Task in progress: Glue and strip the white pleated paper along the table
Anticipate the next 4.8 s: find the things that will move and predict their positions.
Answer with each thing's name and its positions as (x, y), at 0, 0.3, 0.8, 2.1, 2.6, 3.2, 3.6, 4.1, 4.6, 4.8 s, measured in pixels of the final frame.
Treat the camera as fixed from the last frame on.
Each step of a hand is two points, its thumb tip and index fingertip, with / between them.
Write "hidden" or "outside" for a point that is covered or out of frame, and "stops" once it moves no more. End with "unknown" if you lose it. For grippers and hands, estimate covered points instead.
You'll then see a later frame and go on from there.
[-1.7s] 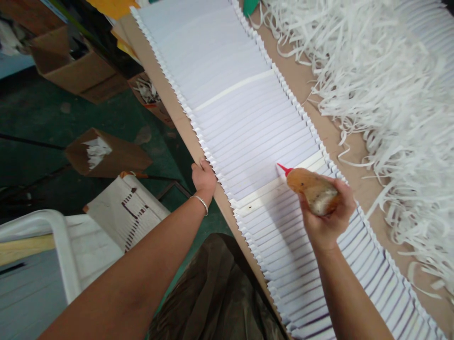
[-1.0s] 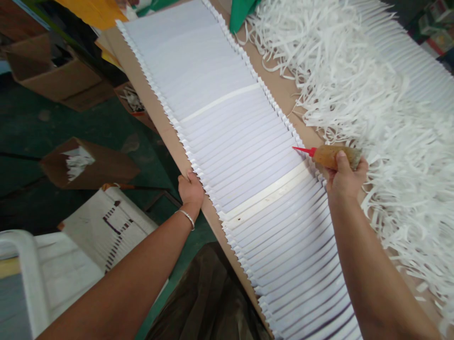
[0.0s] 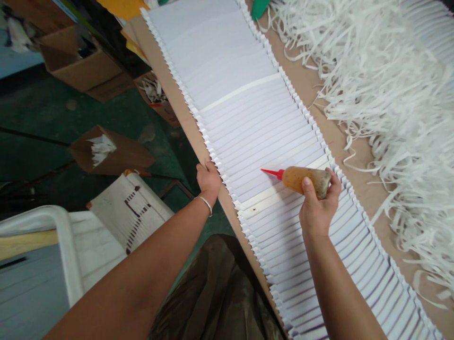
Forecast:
amber glue bottle with red nozzle: (302, 180) (286, 187) (311, 185) (325, 159) (291, 175) (298, 177) (358, 140) (346, 139) (318, 153) (305, 159)
right hand: (306, 182)/(328, 171) (286, 191)/(310, 176) (299, 194)/(334, 178) (332, 156)/(349, 152) (293, 176)/(315, 163) (289, 186)/(322, 165) (367, 137)/(385, 136) (350, 134)/(366, 134) unknown

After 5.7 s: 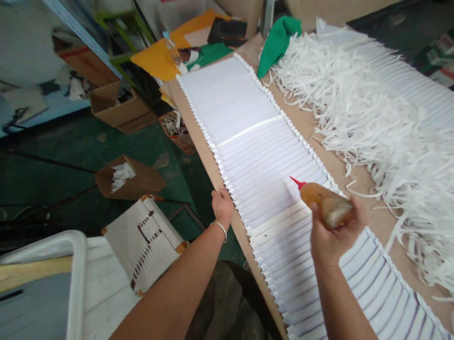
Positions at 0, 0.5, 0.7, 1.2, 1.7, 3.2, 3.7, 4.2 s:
amber glue bottle with red nozzle: (324, 203) (391, 284) (419, 321) outside outside (284, 151) stops
left hand: (222, 187)/(224, 193) (221, 187)/(223, 194) (221, 186)/(223, 193) (220, 185)/(221, 189) (238, 245)/(234, 236) unknown
right hand: (313, 208)/(351, 199) (424, 305)/(417, 291) outside/(452, 334) outside outside outside outside outside

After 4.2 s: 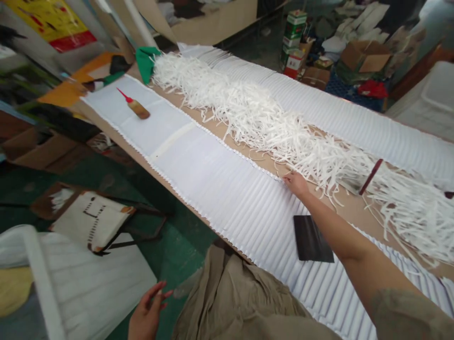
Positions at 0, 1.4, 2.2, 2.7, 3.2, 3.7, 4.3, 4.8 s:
thin white paper strip: hidden (286, 178) (254, 220) (233, 236) (244, 206) (244, 196) stops
left hand: (163, 289)/(165, 286) (211, 235)/(216, 234) (226, 230)/(226, 236) (226, 239)/(227, 243) (220, 233)/(221, 238) (221, 228)/(222, 232) stops
right hand: (285, 179)/(284, 179) (289, 180)/(290, 181) (284, 209)/(287, 214) (236, 230)/(245, 237) (264, 183)/(269, 186) (263, 172)/(266, 173) (260, 171)/(263, 172) (259, 170)/(263, 171)

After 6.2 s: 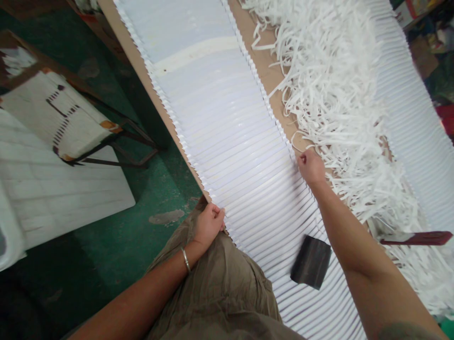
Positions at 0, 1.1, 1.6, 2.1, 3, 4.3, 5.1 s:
thin white paper strip: (298, 151) (264, 200) (262, 183) (258, 182) (257, 183) hidden hidden
thin white paper strip: hidden hidden hidden hidden hidden (321, 174) (280, 215)
left hand: (224, 210)/(220, 215) (223, 217)/(221, 226) (222, 207)/(221, 213) (222, 206)/(221, 212) (222, 205)/(220, 211) (228, 210)/(226, 214) (237, 226)/(239, 227)
right hand: (298, 159)/(299, 159) (306, 191)/(310, 197) (297, 165)/(299, 168) unknown

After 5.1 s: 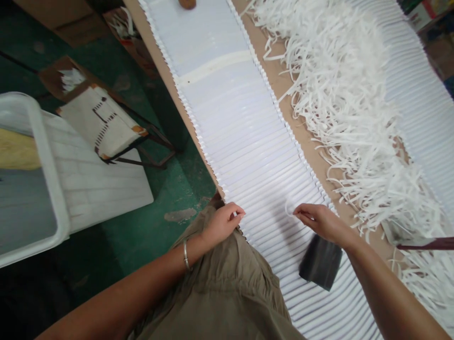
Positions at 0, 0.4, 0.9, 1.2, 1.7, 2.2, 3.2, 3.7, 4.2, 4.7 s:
thin white paper strip: (288, 209) (264, 215) (264, 190) (267, 179) (268, 174) (265, 174) hidden hidden hidden hidden
thin white paper strip: hidden hidden hidden hidden hidden hidden (326, 168) (280, 210) (260, 201) (262, 184)
left hand: (248, 216)/(249, 218) (249, 219)/(249, 225) (230, 202)/(228, 209) (230, 197)/(230, 202) (231, 195)/(230, 200) (231, 195)/(230, 199) (230, 195)/(226, 198) (264, 215)/(269, 211) (231, 208)/(228, 215) (228, 195)/(228, 201)
right hand: (295, 216)/(294, 219) (281, 215)/(281, 220) (296, 182)/(301, 187) (300, 166)/(303, 172) (300, 158)/(303, 160) (297, 157)/(300, 160) (324, 170)/(325, 170) (289, 213)/(294, 216) (290, 199)/(290, 204) (294, 175)/(299, 180)

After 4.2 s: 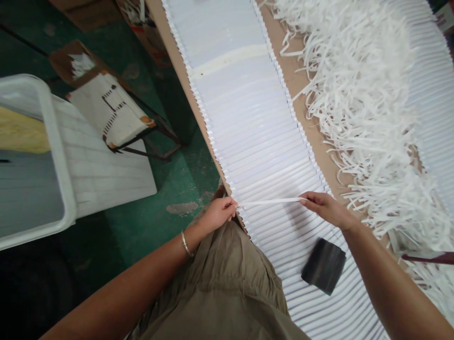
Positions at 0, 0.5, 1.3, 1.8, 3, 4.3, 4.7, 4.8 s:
thin white paper strip: (268, 201) (271, 184) (275, 168) (272, 168) hidden hidden hidden hidden
thin white paper strip: hidden hidden hidden hidden (338, 173) (272, 169) (271, 165) (271, 164)
left hand: (239, 207)/(235, 214) (236, 193)/(235, 199) (236, 188)/(235, 192) (237, 187)/(235, 192) (237, 188)/(233, 195) (233, 182)/(233, 187) stops
right hand: (300, 202)/(299, 207) (304, 177)/(309, 183) (309, 154)/(312, 156) (306, 153)/(308, 156) (340, 171)/(342, 176) (308, 158)/(313, 164) (307, 149)/(310, 153) (307, 148)/(309, 151)

